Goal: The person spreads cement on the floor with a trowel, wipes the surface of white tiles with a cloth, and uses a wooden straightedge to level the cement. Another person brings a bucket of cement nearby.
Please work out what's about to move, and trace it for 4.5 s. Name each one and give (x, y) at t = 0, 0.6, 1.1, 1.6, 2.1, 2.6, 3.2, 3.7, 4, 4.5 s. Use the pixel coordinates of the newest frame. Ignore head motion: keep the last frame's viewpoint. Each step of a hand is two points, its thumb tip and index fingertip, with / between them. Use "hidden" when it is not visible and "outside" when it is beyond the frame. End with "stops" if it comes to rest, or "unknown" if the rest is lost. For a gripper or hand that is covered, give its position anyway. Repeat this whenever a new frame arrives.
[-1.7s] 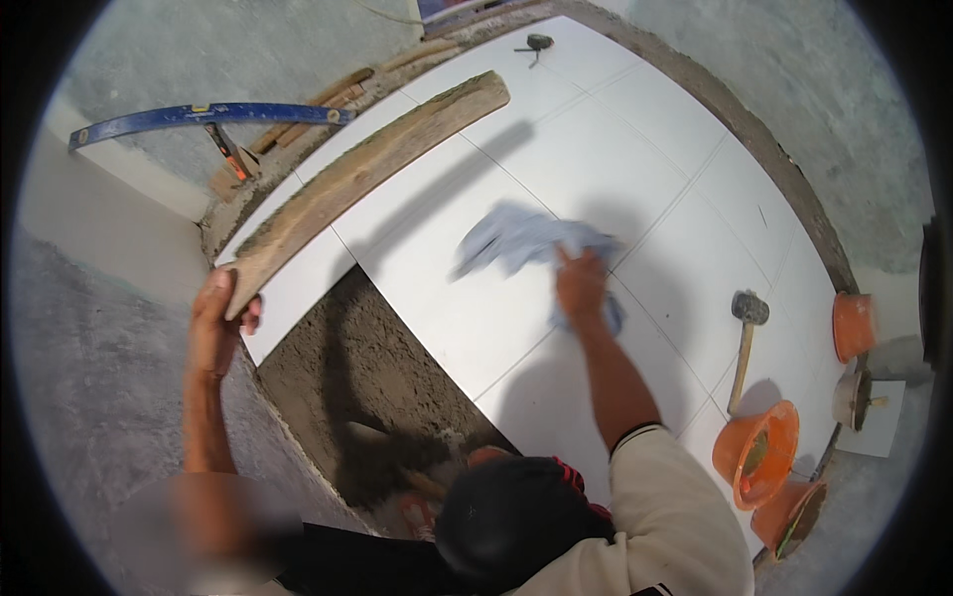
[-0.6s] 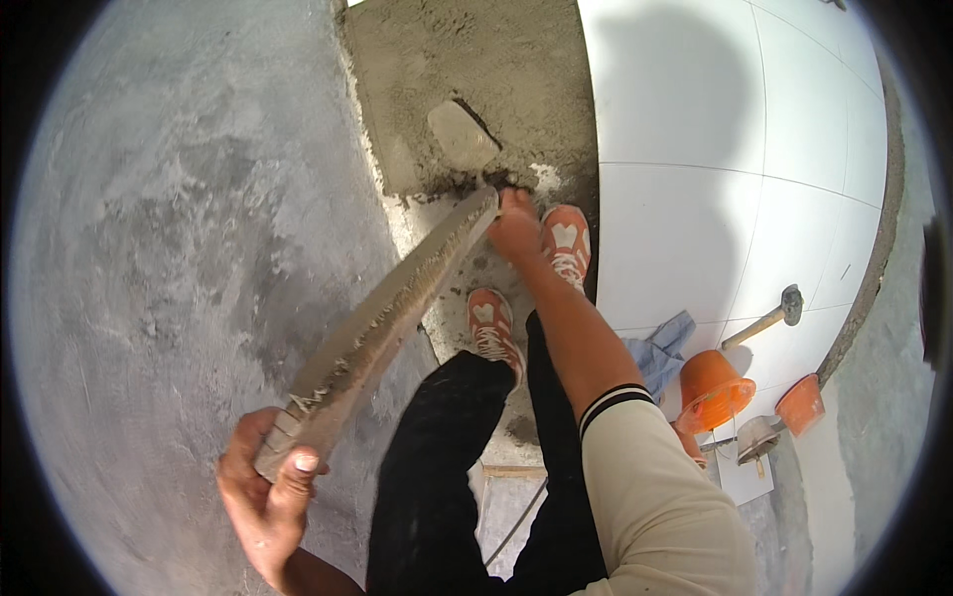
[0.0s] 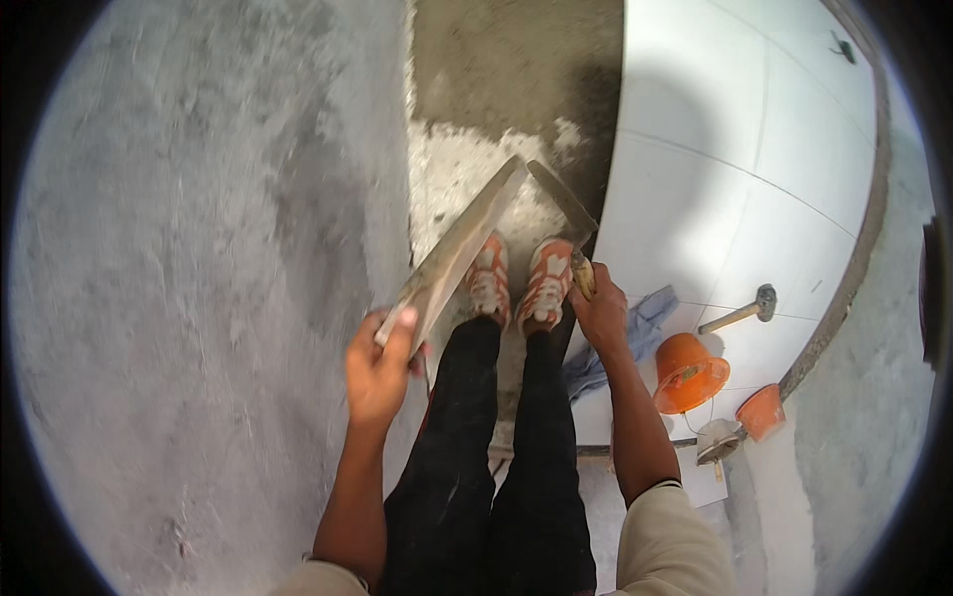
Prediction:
wooden straightedge: (460, 243) (472, 257) (477, 249) (480, 257) (471, 256) (460, 257) (459, 264) (447, 268) (445, 250) (446, 245)
trowel with wooden handle: (567, 209) (505, 239) (502, 293) (559, 177) (483, 340) (474, 323) (555, 217) (502, 220) (491, 235) (490, 227)
left hand: (409, 316)/(413, 320) (444, 338)/(446, 321) (445, 337)/(429, 315) (446, 338)/(427, 311) (454, 331)/(380, 289) (439, 328)/(362, 290) (429, 335)/(371, 296) (402, 332)/(408, 320) (380, 308)/(398, 309) (381, 300)/(395, 299)
right hand: (572, 287)/(588, 269) (539, 298)/(548, 278) (556, 346)/(563, 325) (581, 241)/(590, 230) (565, 380)/(566, 357) (560, 364)/(560, 342) (589, 258)/(596, 250) (524, 289)/(531, 280) (521, 297)/(534, 287) (529, 291)/(535, 272)

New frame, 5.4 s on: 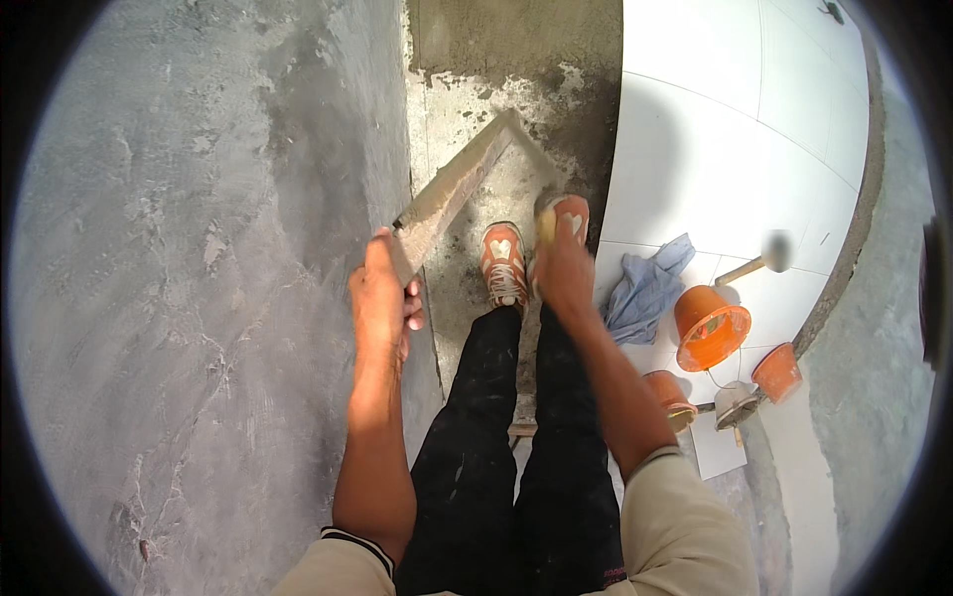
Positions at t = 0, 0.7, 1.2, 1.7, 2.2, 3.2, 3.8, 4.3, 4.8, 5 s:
wooden straightedge: (454, 186) (472, 210) (474, 209) (482, 205) (463, 196) (483, 188) (479, 170) (461, 188) (459, 183) (471, 189)
trowel with wooden handle: (538, 161) (491, 269) (555, 152) (522, 126) (520, 216) (507, 133) (469, 251) (556, 127) (517, 212) (543, 148)
left hand: (383, 231)/(408, 256) (448, 278)/(431, 263) (447, 274)/(435, 260) (443, 272)/(435, 258) (430, 275)/(421, 258) (440, 276)/(437, 274) (427, 258)/(431, 259) (433, 258)/(433, 257) (442, 261)/(440, 259) (456, 256)/(453, 262)
right hand: (538, 245)/(560, 220) (546, 324)/(555, 291) (545, 231)/(566, 206) (545, 197)/(554, 175) (574, 256)/(584, 250) (542, 204)/(543, 188) (519, 289)/(530, 257) (554, 209)/(565, 200) (526, 282)/(542, 253) (541, 234)/(563, 211)

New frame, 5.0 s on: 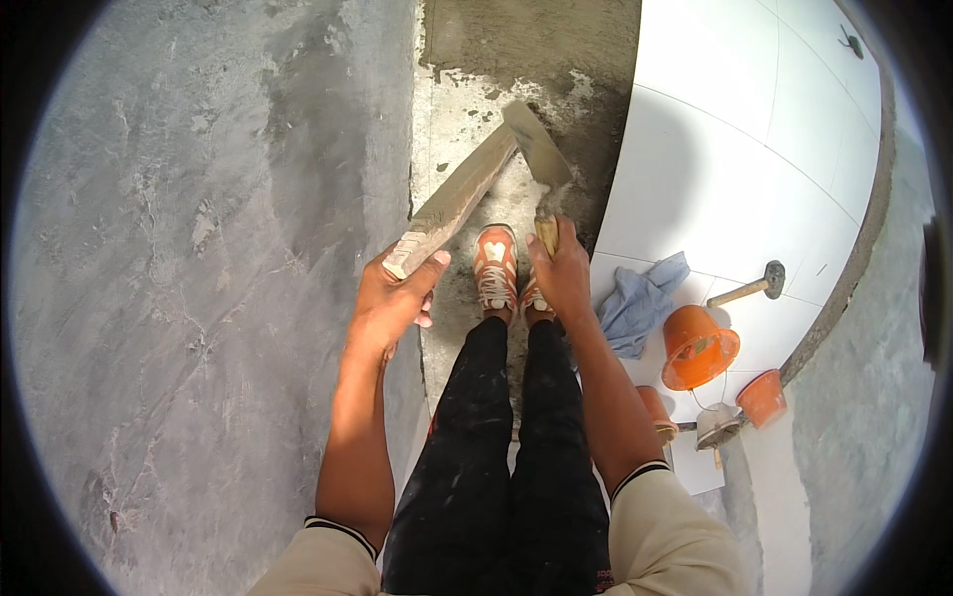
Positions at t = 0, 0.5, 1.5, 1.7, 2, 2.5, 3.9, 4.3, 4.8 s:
wooden straightedge: (460, 192) (459, 179) (444, 256) (444, 248) (441, 240) (435, 254) stops
trowel with wooden handle: (542, 155) (578, 139) (616, 259) (626, 333) (627, 403) (586, 459) (595, 481) (597, 459) (587, 471)
left hand: (444, 256)/(441, 262) (445, 241)/(443, 258) (394, 282)/(394, 288) (372, 256)/(377, 260) (380, 257)/(388, 265) (449, 402)/(429, 361) (429, 491)/(418, 464) (441, 513)/(427, 489) (436, 484)/(422, 454)
right hand: (532, 240)/(557, 219) (531, 193)/(550, 184) (582, 325)/(599, 314) (588, 385)/(606, 375) (583, 447)/(599, 440) (553, 489)/(567, 483) (556, 500)/(567, 492) (557, 476)/(567, 470) (549, 491)/(561, 478)

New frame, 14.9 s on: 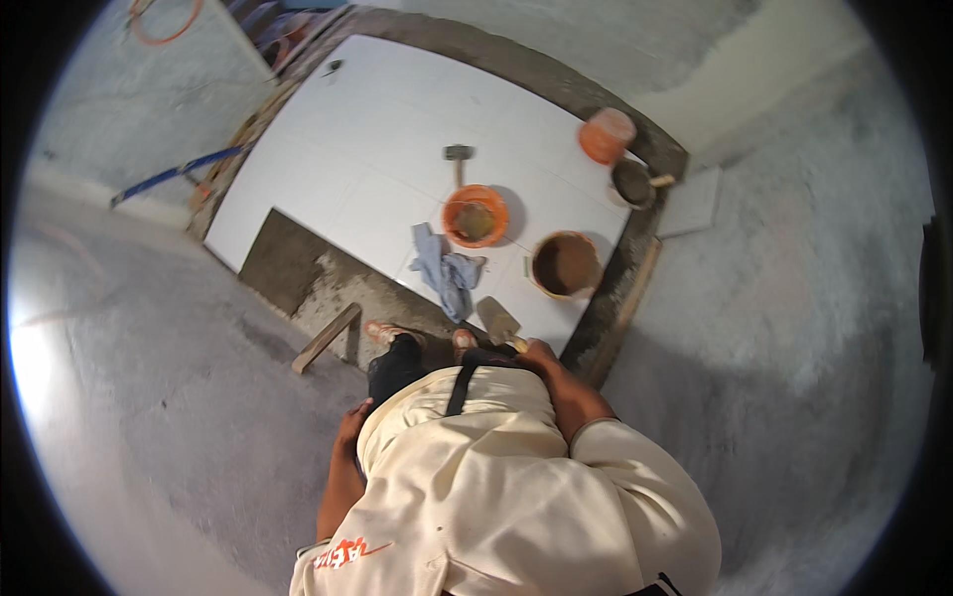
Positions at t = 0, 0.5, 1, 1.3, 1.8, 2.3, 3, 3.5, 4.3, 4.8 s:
trowel with wooden handle: (500, 323) (502, 324) (497, 327) (500, 330) (508, 334) (474, 299) (422, 232) stops
left hand: (375, 399)/(378, 403) (378, 401)/(381, 404) (377, 402)/(380, 405) (377, 402)/(379, 404) (370, 392)/(373, 393) (431, 379)/(406, 383) (433, 376)/(410, 380) (429, 374)/(407, 375) (434, 343)/(420, 334) (510, 308)/(491, 306)
right hand: (517, 361)/(527, 350) (519, 357)/(529, 347) (519, 358)/(529, 349) (519, 363)/(528, 352) (523, 370)/(532, 360) (501, 346)/(516, 335) (431, 262)/(441, 259) (427, 310)/(436, 306) (565, 374)/(575, 366) (628, 354)/(642, 342)

